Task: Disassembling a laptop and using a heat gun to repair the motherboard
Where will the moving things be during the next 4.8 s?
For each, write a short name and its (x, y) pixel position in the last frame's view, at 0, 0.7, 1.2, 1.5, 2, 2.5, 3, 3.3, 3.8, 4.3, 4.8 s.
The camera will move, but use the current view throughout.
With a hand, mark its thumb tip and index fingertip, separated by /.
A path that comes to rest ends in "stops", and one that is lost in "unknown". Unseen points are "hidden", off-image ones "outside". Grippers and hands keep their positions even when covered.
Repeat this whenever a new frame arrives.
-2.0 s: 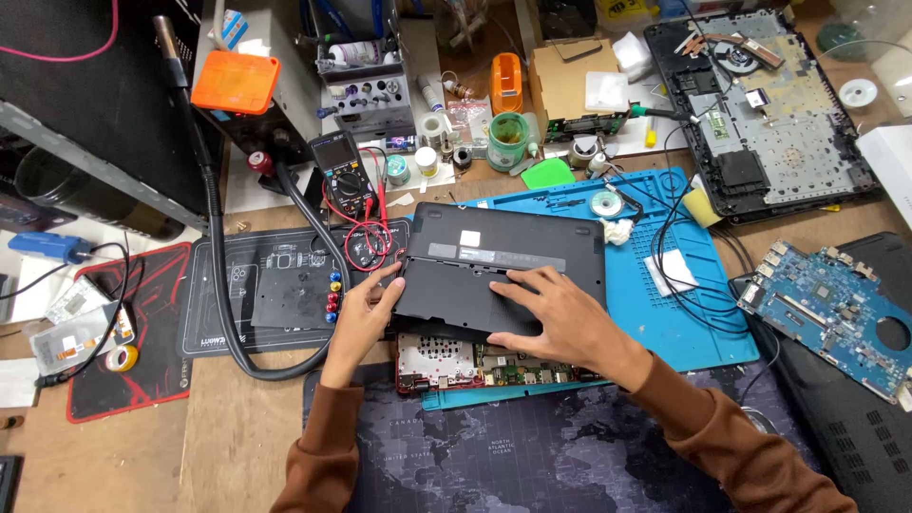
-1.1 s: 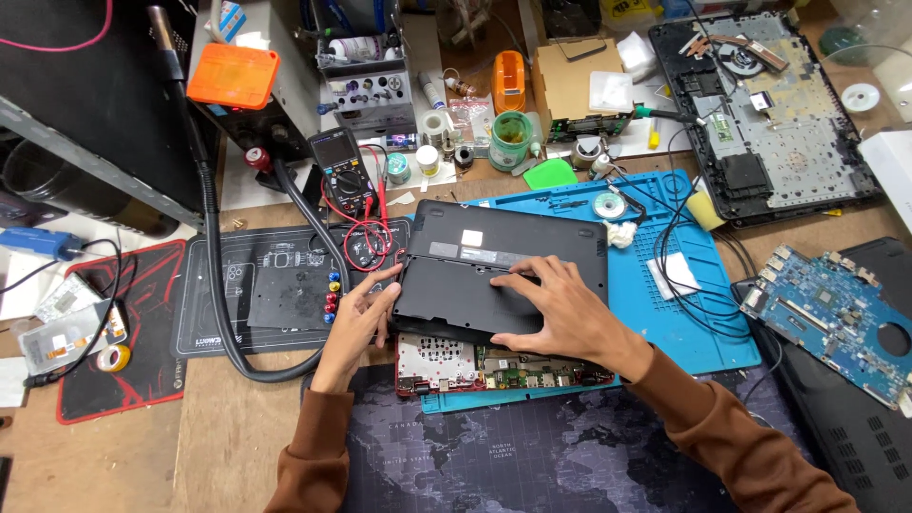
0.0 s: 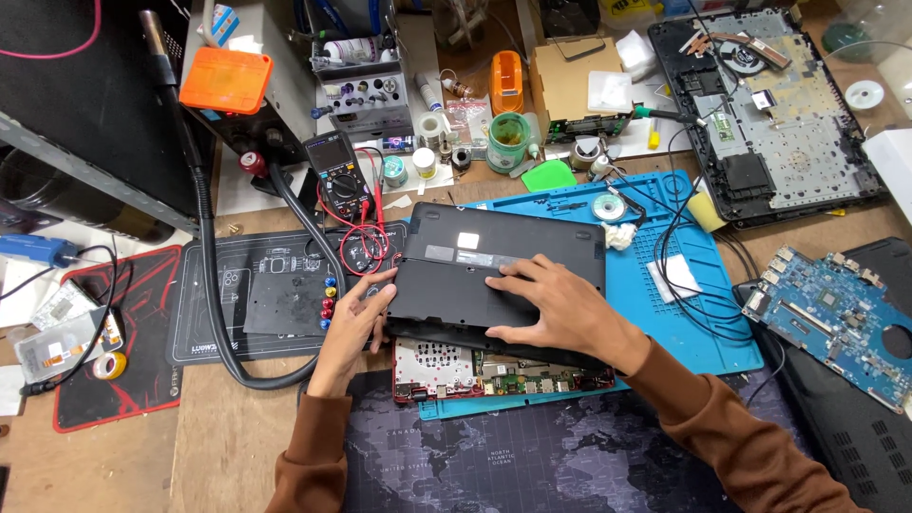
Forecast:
black laptop bottom cover: (493, 275) (493, 277) (493, 278) (495, 279) (496, 276) (498, 279) (500, 268) (507, 264) (518, 258) (521, 268) (522, 272)
left hand: (391, 293)/(397, 273) (391, 293)/(395, 274) (396, 293)/(395, 274) (393, 277)/(395, 272) (399, 275)/(397, 289) (395, 260)/(394, 272) (383, 283)/(391, 263) (378, 288)/(395, 260) (441, 300)/(447, 261) (544, 319)/(567, 302) (552, 327)/(585, 303)
right hand: (494, 333)/(493, 287) (489, 340)/(488, 291) (485, 339)/(486, 291) (490, 333)/(483, 285) (486, 338)/(483, 291) (495, 352)/(488, 302) (506, 333)/(510, 295) (529, 326)/(529, 294) (560, 318)/(578, 294) (575, 325)/(590, 300) (592, 328)/(608, 302)

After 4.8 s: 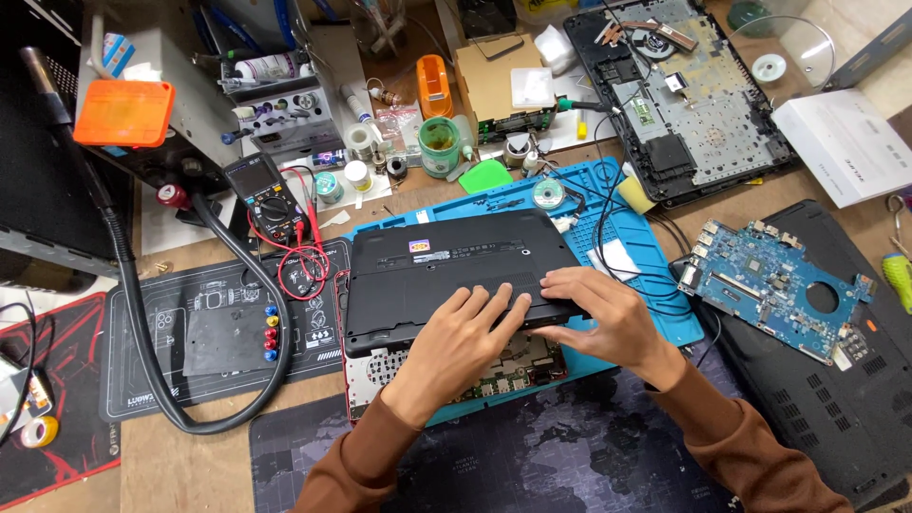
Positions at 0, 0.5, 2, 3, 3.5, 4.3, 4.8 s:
left hand: (496, 328)/(524, 301) (505, 341)/(520, 304) (507, 365)/(524, 283) (510, 324)/(518, 308) (477, 330)/(490, 316) (412, 344)/(395, 323) (395, 341)/(376, 321)
right hand: (533, 325)/(544, 297) (528, 347)/(521, 270) (532, 350)/(541, 298) (545, 321)/(540, 304) (543, 322)/(541, 304) (523, 319)/(525, 297) (523, 316)/(526, 295)

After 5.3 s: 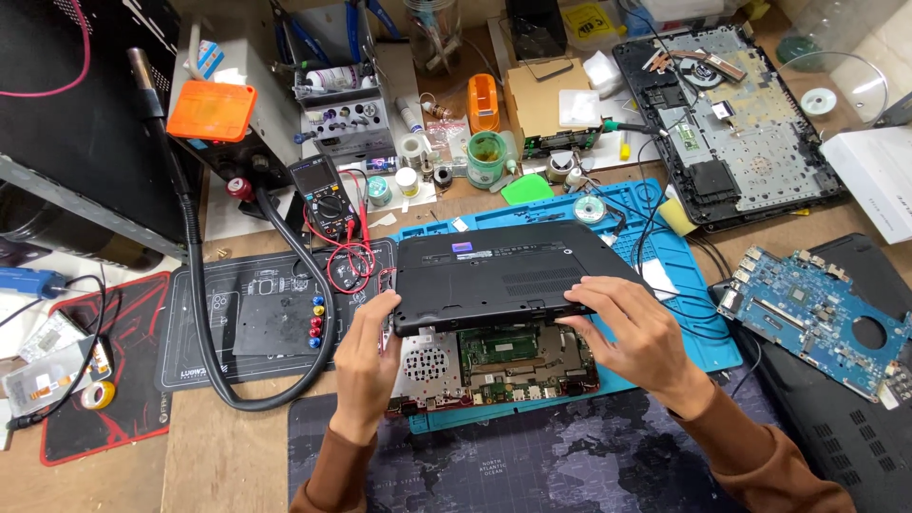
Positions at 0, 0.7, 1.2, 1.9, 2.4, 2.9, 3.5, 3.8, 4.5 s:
black laptop bottom cover: (509, 276) (505, 272) (504, 273) (507, 271) (510, 266) (479, 278) (415, 311) (340, 322) (211, 388)
left hand: (395, 321)/(397, 299) (391, 295)/(398, 273) (388, 285)/(407, 268) (388, 285)/(407, 267) (377, 276)/(398, 257) (307, 289)/(328, 274) (247, 350)/(258, 346) (186, 407)/(190, 403) outside
right hand: (563, 318)/(569, 297) (566, 303)/(569, 283) (568, 306)/(569, 284) (605, 296)/(607, 267) (646, 259)/(622, 255) (620, 279)/(609, 280) (528, 294)/(513, 283) (427, 357)/(423, 332) (302, 382)/(300, 345)

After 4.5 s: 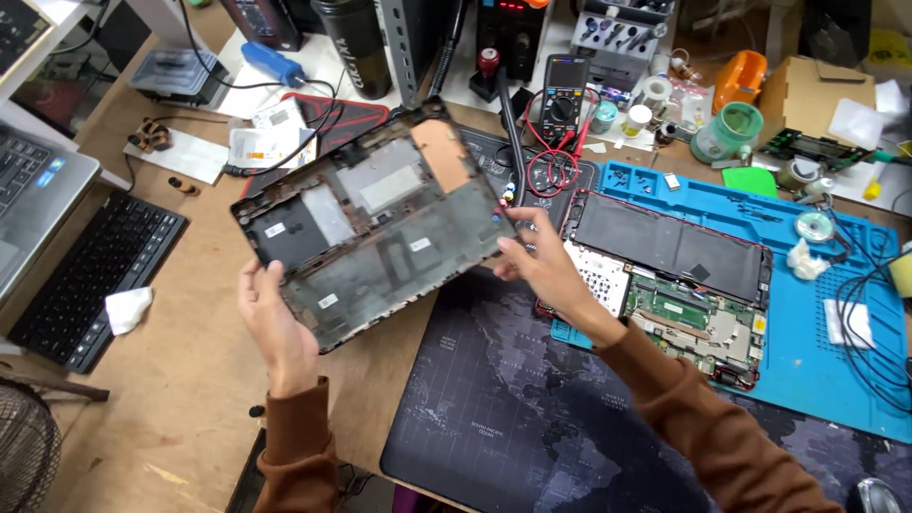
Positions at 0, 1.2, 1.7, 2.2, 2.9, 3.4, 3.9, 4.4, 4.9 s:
black laptop bottom cover: (373, 224) (243, 289) (244, 287) (260, 265) stops
opened red laptop with exposed battery and board: (658, 289) (658, 289) (658, 289) (658, 289) (642, 285) (639, 288) (647, 291) (637, 298) (621, 300)
left hand: (274, 265)/(267, 257) (174, 362)/(164, 362) (202, 335)/(148, 351) (366, 279)/(347, 249) (584, 264)/(558, 241) (583, 245)/(562, 254) (589, 229)/(556, 229) (574, 251)/(544, 245) (566, 272)/(558, 246)
right hand: (502, 241)/(505, 212) (332, 254)/(350, 222) (337, 245)/(350, 222) (493, 256)/(481, 258) (711, 317)/(730, 289) (718, 329)/(738, 301) (764, 329)/(777, 309) (770, 327)/(787, 306) (756, 328)/(755, 307)

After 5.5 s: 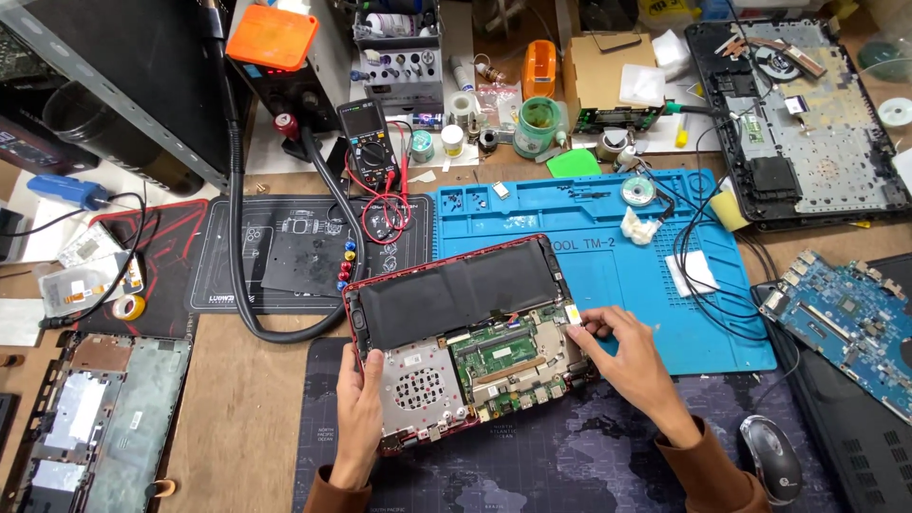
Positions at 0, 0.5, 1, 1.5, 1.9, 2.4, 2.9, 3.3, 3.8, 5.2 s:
opened red laptop with exposed battery and board: (466, 341) (440, 352) (236, 388) (40, 474) (9, 479) outside outside outside (196, 375) (196, 375)
left hand: (374, 350)/(383, 335) (338, 356)/(351, 364) (158, 436)/(154, 411) outside outside outside outside outside (55, 479)/outside (590, 274)/(601, 259)
right hand: (571, 332)/(577, 327) (543, 327)/(552, 336) (362, 307)/(378, 312) (205, 335)/(207, 322) (165, 350)/(149, 328) (144, 352)/(119, 335) (148, 357)/(129, 342) (129, 365)/(110, 350) (188, 338)/(171, 334) (684, 305)/(687, 267)

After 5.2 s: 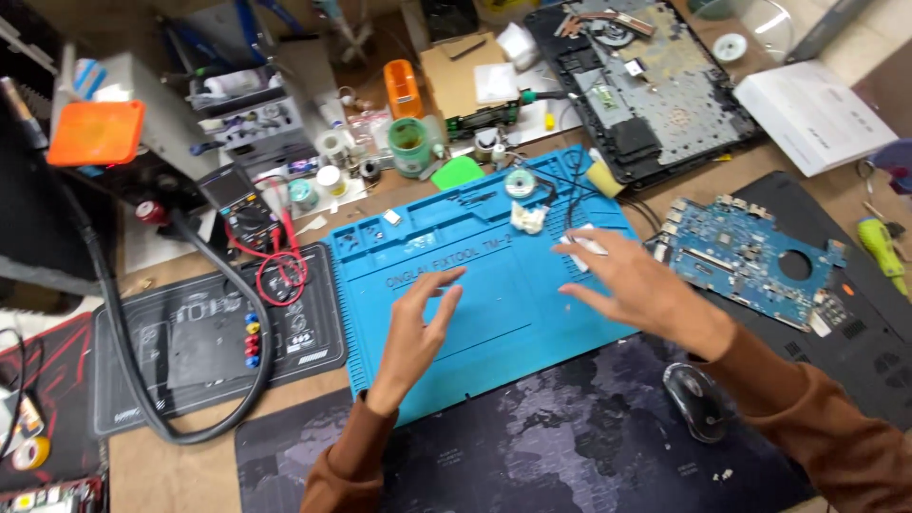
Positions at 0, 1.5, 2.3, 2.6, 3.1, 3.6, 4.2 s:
blue laptop motherboard: (748, 259) (715, 308) (674, 299) (610, 292) (444, 282) (419, 301) (414, 303)
left hand: (459, 288)/(469, 269) (643, 294)/(626, 301) (594, 290)/(586, 282) (535, 293)/(539, 280) (385, 307)/(388, 293) (367, 323)/(371, 312) (364, 327)/(363, 317)
right hand: (560, 289)/(555, 251) (649, 469)/(626, 359) outside outside/(866, 281) unknown

